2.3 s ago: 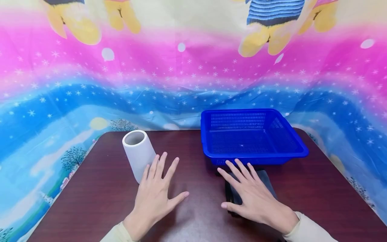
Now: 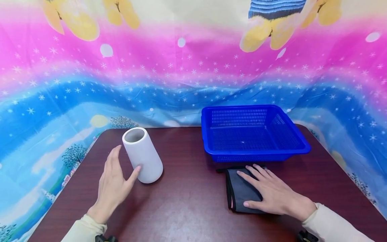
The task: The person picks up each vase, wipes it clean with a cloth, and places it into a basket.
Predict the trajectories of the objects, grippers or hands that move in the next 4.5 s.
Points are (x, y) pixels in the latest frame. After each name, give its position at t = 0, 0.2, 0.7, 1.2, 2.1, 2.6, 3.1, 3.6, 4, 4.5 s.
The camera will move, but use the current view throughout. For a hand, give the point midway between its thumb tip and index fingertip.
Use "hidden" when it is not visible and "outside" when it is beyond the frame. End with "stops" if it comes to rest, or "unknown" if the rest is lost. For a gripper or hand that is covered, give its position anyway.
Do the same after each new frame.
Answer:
dark gray cloth with black trim: (249, 190) (249, 190) (249, 190) (249, 190) (251, 193) (251, 192) (251, 189) (250, 188) (245, 185) (237, 183)
left hand: (130, 157) (131, 154) (135, 151) (139, 151) (142, 153) stops
right hand: (242, 187) (243, 187) (246, 189) (244, 191) (245, 193) (246, 191) (248, 187) (247, 185) (242, 183) (233, 180)

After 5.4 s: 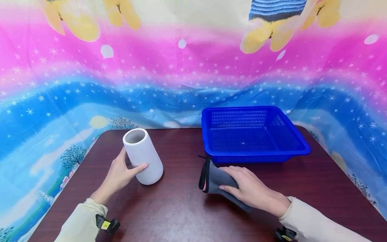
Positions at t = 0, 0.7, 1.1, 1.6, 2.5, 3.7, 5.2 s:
dark gray cloth with black trim: (223, 182) (213, 178) (205, 175) (197, 174) (181, 168) (160, 157) (157, 154)
right hand: (219, 180) (210, 176) (203, 173) (196, 171) (180, 166) (162, 155) (158, 155)

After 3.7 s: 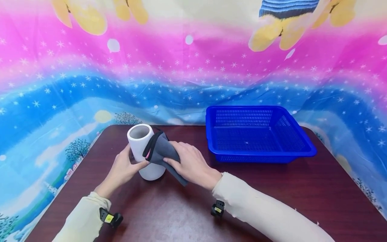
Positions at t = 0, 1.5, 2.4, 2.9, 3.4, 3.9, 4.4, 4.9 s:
dark gray cloth with black trim: (164, 154) (161, 151) (161, 153) (162, 154) (164, 157) (168, 163) (169, 166) (170, 167)
right hand: (166, 152) (162, 151) (162, 153) (163, 155) (164, 157) (168, 165) (170, 168) (170, 170)

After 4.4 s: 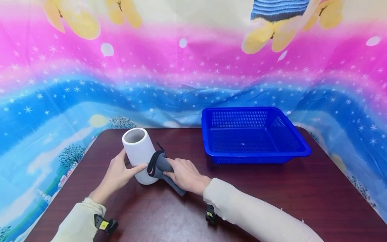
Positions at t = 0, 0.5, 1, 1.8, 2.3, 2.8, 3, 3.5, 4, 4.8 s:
dark gray cloth with black trim: (165, 169) (166, 170) (169, 175) (171, 176) (173, 177) (176, 177) (177, 176) (178, 174) (176, 166) (173, 157)
right hand: (166, 171) (166, 172) (171, 176) (174, 178) (176, 178) (177, 178) (178, 177) (179, 170) (179, 161) (176, 152)

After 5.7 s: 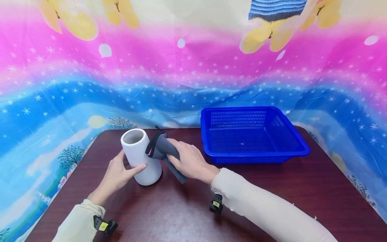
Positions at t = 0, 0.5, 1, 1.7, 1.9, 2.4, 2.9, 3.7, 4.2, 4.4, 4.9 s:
dark gray cloth with black trim: (166, 151) (164, 149) (160, 150) (159, 150) (159, 151) (161, 156) (163, 160) (163, 161) (165, 164) (166, 167) (167, 168)
right hand: (167, 148) (165, 145) (161, 146) (160, 148) (161, 150) (162, 154) (163, 157) (163, 158) (164, 162) (165, 165) (166, 167)

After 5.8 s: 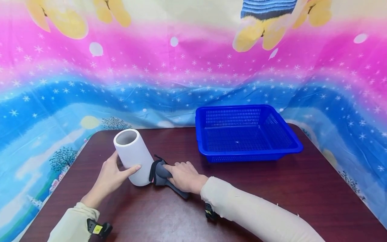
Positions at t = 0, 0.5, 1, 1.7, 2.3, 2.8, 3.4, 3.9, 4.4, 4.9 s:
dark gray cloth with black trim: (166, 175) (168, 177) (168, 177) (170, 179) (172, 173) (167, 163) (164, 152) (160, 145) (154, 144) (154, 147)
right hand: (166, 173) (168, 175) (169, 177) (171, 178) (170, 169) (167, 159) (165, 148) (160, 140) (155, 138) (154, 143)

